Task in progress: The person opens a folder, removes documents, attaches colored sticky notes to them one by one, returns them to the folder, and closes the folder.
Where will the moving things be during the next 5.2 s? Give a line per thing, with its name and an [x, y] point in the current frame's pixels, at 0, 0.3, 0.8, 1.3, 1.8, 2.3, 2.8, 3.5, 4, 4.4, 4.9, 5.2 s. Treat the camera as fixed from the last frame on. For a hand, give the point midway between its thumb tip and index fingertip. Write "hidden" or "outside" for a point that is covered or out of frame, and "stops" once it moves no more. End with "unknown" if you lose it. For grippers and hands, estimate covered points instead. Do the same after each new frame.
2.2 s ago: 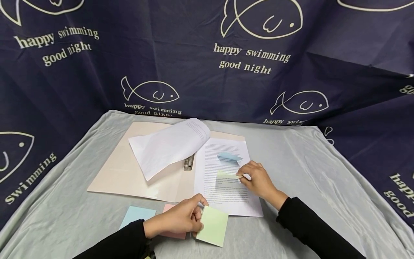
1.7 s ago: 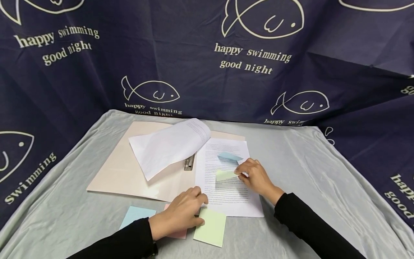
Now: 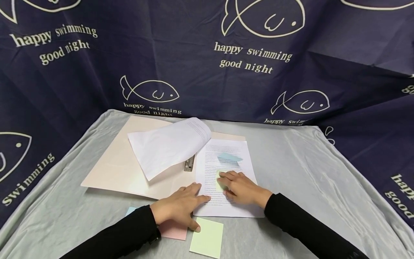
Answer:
right hand: [219, 188] [213, 187] [215, 186] [220, 187] [236, 186] [223, 187] [214, 188] [226, 189] [235, 190] [238, 190] [253, 198] [253, 198]

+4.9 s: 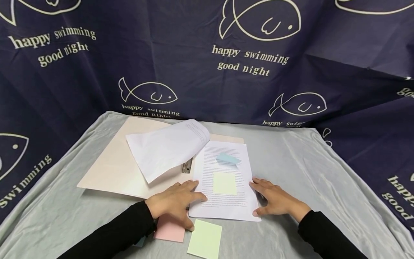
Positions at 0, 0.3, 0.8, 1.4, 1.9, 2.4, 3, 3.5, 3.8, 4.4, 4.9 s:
printed sheet with green and pink notes: [168, 147] [168, 147] [168, 147] [168, 147] [168, 148] [170, 149] [169, 144] [178, 141] [188, 142] [202, 149] [212, 161]
left hand: [197, 217] [197, 217] [188, 191] [131, 171] [138, 169] [137, 168] [137, 159] [147, 156] [157, 160] [173, 171] [186, 183]

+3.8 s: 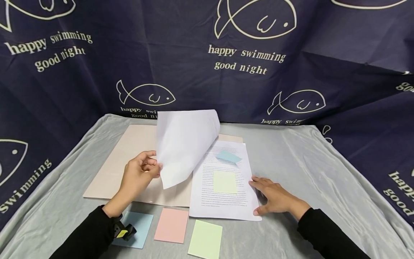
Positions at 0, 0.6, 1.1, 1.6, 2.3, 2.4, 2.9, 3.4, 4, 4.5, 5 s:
printed sheet with green and pink notes: [186, 142] [200, 149] [210, 161] [214, 163] [216, 164] [217, 164] [222, 170] [223, 176] stops
left hand: [155, 161] [171, 172] [184, 184] [187, 193] [191, 198] [192, 198] [201, 205] [208, 212] [209, 225] [210, 226] [210, 221]

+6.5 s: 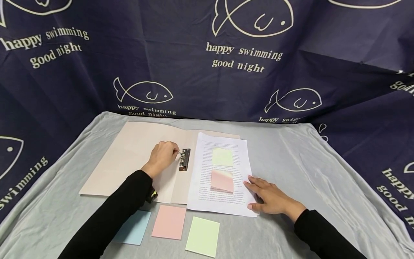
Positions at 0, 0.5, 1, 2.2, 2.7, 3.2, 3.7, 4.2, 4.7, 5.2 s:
printed sheet with green and pink notes: [222, 171] [222, 171] [223, 171] [213, 165] stops
stack of printed documents: [222, 176] [222, 176] [223, 175] [213, 168] stops
left hand: [175, 151] [176, 142] [180, 140] [180, 140] [179, 140] [179, 140] [178, 140] [178, 141] [177, 157] [179, 169]

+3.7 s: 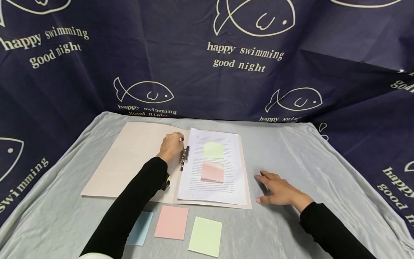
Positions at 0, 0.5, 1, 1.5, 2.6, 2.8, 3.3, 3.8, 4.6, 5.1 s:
left hand: [179, 140] [179, 141] [178, 157] [181, 169] [181, 181] [181, 181] [181, 180] [175, 161] [117, 162] [109, 172]

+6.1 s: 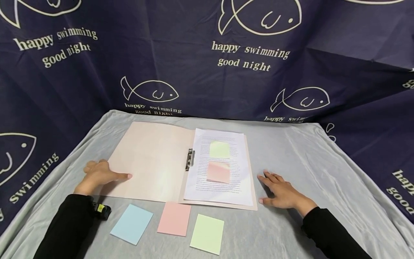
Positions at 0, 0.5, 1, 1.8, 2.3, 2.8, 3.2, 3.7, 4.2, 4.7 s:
pale pink folder: [165, 163] [164, 163] [164, 160] [165, 154] [164, 151] [170, 148] [184, 152] [210, 149] [217, 157] [217, 161]
left hand: [113, 175] [110, 168] [104, 159] [99, 143] [105, 149] [151, 147] [178, 149] [197, 171] [203, 182] [206, 189]

